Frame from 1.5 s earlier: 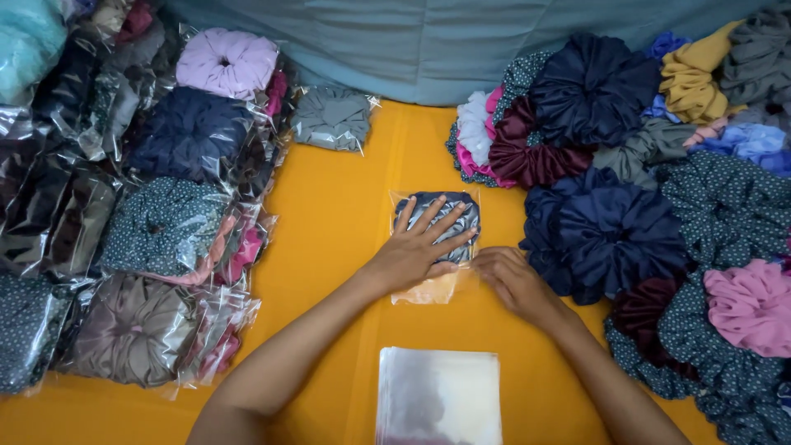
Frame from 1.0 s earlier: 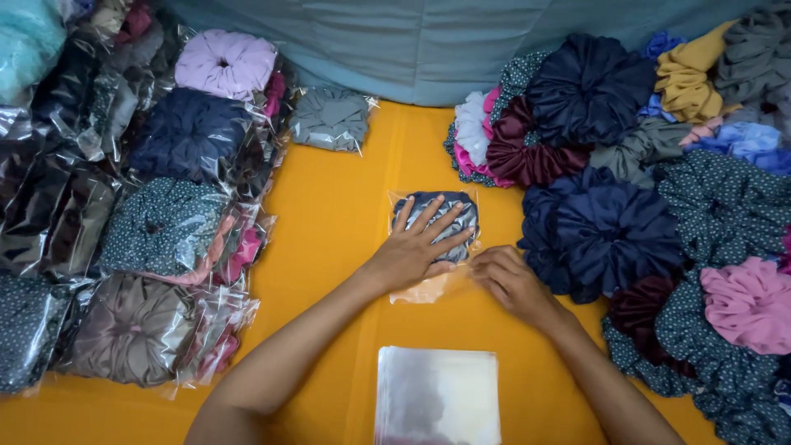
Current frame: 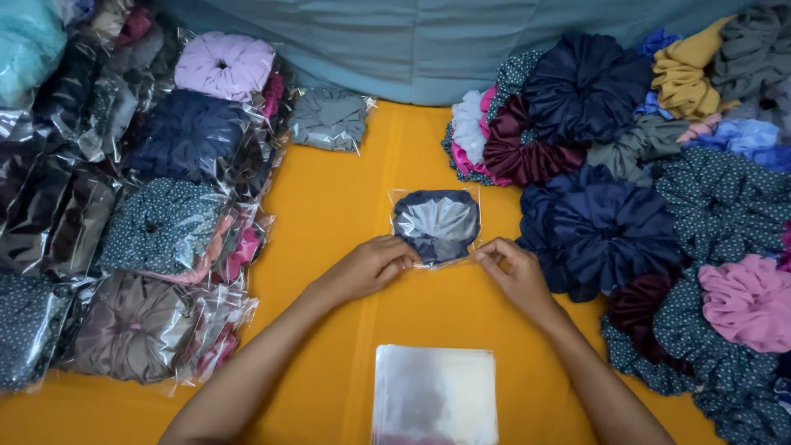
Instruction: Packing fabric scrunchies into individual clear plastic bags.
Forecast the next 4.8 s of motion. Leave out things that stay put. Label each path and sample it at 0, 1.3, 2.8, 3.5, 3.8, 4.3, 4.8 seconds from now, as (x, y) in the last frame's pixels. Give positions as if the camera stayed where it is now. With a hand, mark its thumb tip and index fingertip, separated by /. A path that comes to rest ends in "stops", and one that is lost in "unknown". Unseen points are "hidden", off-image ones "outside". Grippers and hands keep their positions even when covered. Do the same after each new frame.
navy scrunchie in clear plastic bag: (436, 226) (442, 226) (441, 236) (444, 243) (445, 242) (438, 243) (437, 246)
left hand: (405, 263)/(414, 266) (413, 255)/(406, 249) (412, 210)/(393, 188) (445, 228)/(446, 206) (447, 237)/(445, 201) stops
right hand: (478, 258)/(478, 253) (483, 253)/(469, 247) (483, 210)/(482, 206) (476, 211)/(475, 215) (480, 210)/(478, 216) (452, 232)/(451, 202) (446, 251)/(447, 212)

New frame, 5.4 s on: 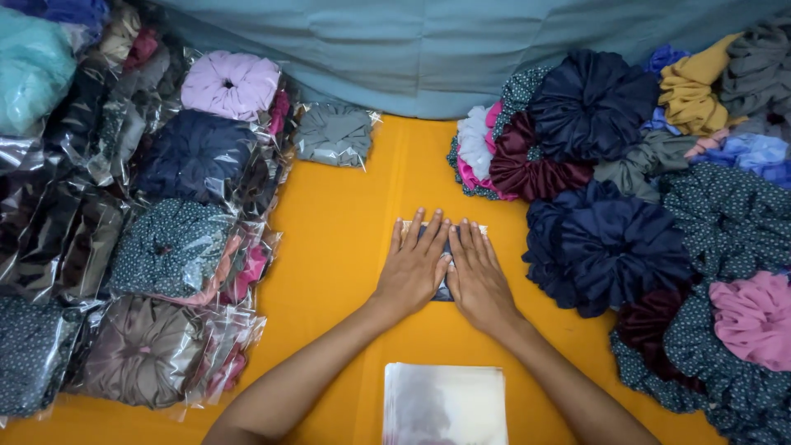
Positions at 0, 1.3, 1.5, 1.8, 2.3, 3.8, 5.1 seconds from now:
navy scrunchie in clear plastic bag: (442, 263) (441, 260) (440, 260) (438, 260) (438, 253) (330, 121) (332, 119)
left hand: (448, 258)/(449, 223) (436, 248)/(440, 221) (403, 231)/(417, 212) (404, 229)/(404, 222) (400, 216)/(395, 203) (332, 143)/(323, 115) (346, 143)/(330, 109)
right hand: (451, 268)/(450, 230) (447, 267)/(447, 228) (448, 264)/(448, 226) (450, 266)/(451, 223) (454, 261)/(476, 203) (353, 124)/(357, 92) (401, 163)/(396, 127)

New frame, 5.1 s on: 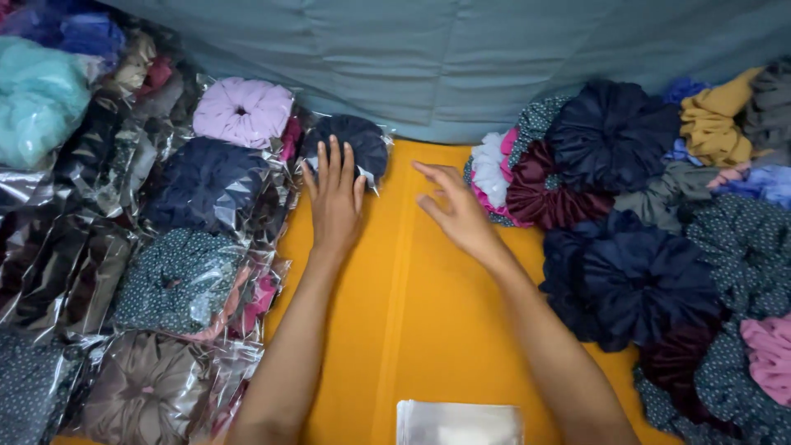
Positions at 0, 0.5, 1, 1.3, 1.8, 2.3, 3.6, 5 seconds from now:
grey fabric scrunchie: (774, 106) (774, 106) (774, 106) outside outside (757, 123) (458, 272) (464, 268)
left hand: (363, 177)/(349, 145) (477, 212)/(490, 188) (760, 179)/outside outside outside (776, 113)/(756, 104) (434, 276)/(435, 265) (455, 296)/(447, 290)
right hand: (419, 199)/(415, 164) (698, 189)/(701, 155) outside outside outside outside (474, 280)/(491, 260) (460, 307)/(466, 276)

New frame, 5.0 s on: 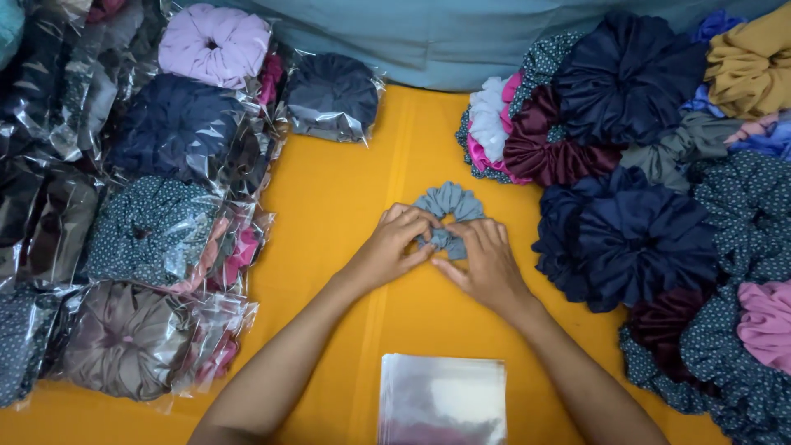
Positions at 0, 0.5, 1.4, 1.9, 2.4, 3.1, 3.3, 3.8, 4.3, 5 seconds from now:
left hand: (435, 250)/(426, 243) (424, 252)/(435, 243) (423, 249)/(436, 233) (420, 243)/(435, 231) (424, 246)/(432, 243) (429, 245)/(433, 235) (430, 246)/(435, 234) (430, 239)/(434, 232) (428, 234)/(426, 232) (424, 234)/(426, 230)
right hand: (440, 261)/(447, 229) (448, 258)/(456, 250) (448, 251)/(445, 243) (432, 259)/(442, 241) (454, 268)/(452, 260) (446, 252)/(460, 245) (458, 244)/(459, 241) (470, 240)/(465, 242) (455, 251)/(462, 246) (455, 249)/(461, 239)

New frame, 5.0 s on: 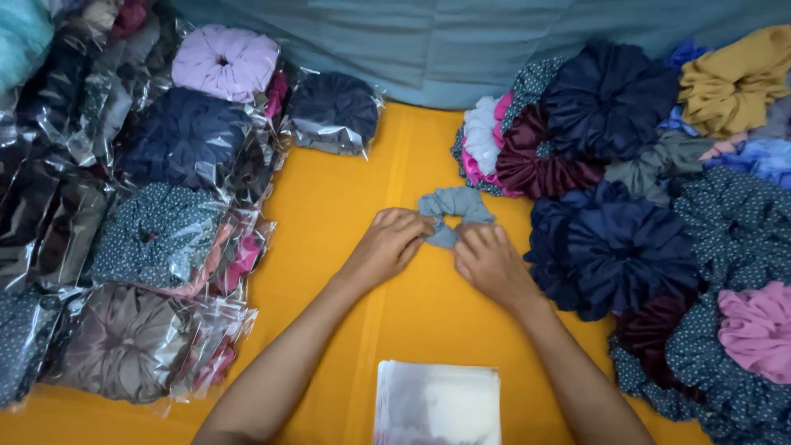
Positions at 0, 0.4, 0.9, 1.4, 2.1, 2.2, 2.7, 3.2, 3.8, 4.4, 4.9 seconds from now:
left hand: (424, 242)/(426, 237) (425, 239)/(434, 236) (419, 239)/(432, 230) (430, 242)/(428, 238) (429, 247)/(433, 241) (429, 246)/(432, 241) (420, 235)/(424, 234) (438, 251)/(442, 245) (436, 241)/(433, 234) (435, 243)/(428, 239) (427, 256)/(449, 243)
right hand: (454, 258)/(460, 248) (461, 252)/(463, 251) (453, 254)/(459, 249) (460, 251)/(462, 249) (459, 262)/(461, 249) (463, 260)/(464, 246) (460, 254)/(468, 251) (456, 256)/(465, 254) (478, 244)/(472, 245) (457, 255)/(465, 262) (459, 265)/(459, 259)

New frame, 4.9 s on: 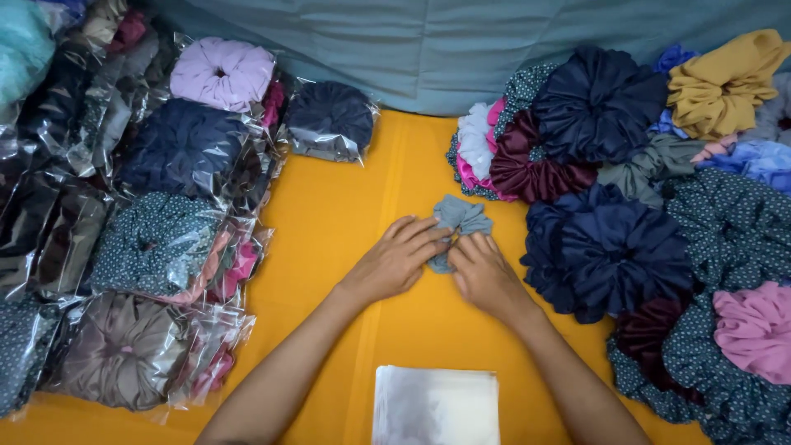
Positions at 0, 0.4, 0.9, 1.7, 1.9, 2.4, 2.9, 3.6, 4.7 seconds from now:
left hand: (422, 262)/(444, 249) (425, 254)/(438, 242) (423, 252)/(430, 248) (418, 257)/(435, 251) (420, 255)/(430, 251) (428, 252)/(425, 247) (426, 248)/(424, 246) (417, 246)/(424, 243) (433, 260)/(435, 250)
right hand: (455, 270)/(455, 264) (448, 268)/(459, 269) (450, 262)/(458, 255) (459, 263)/(463, 257) (460, 260)/(454, 257) (461, 259)/(453, 253) (451, 266)/(460, 264) (459, 254)/(465, 255) (448, 262)/(456, 263)

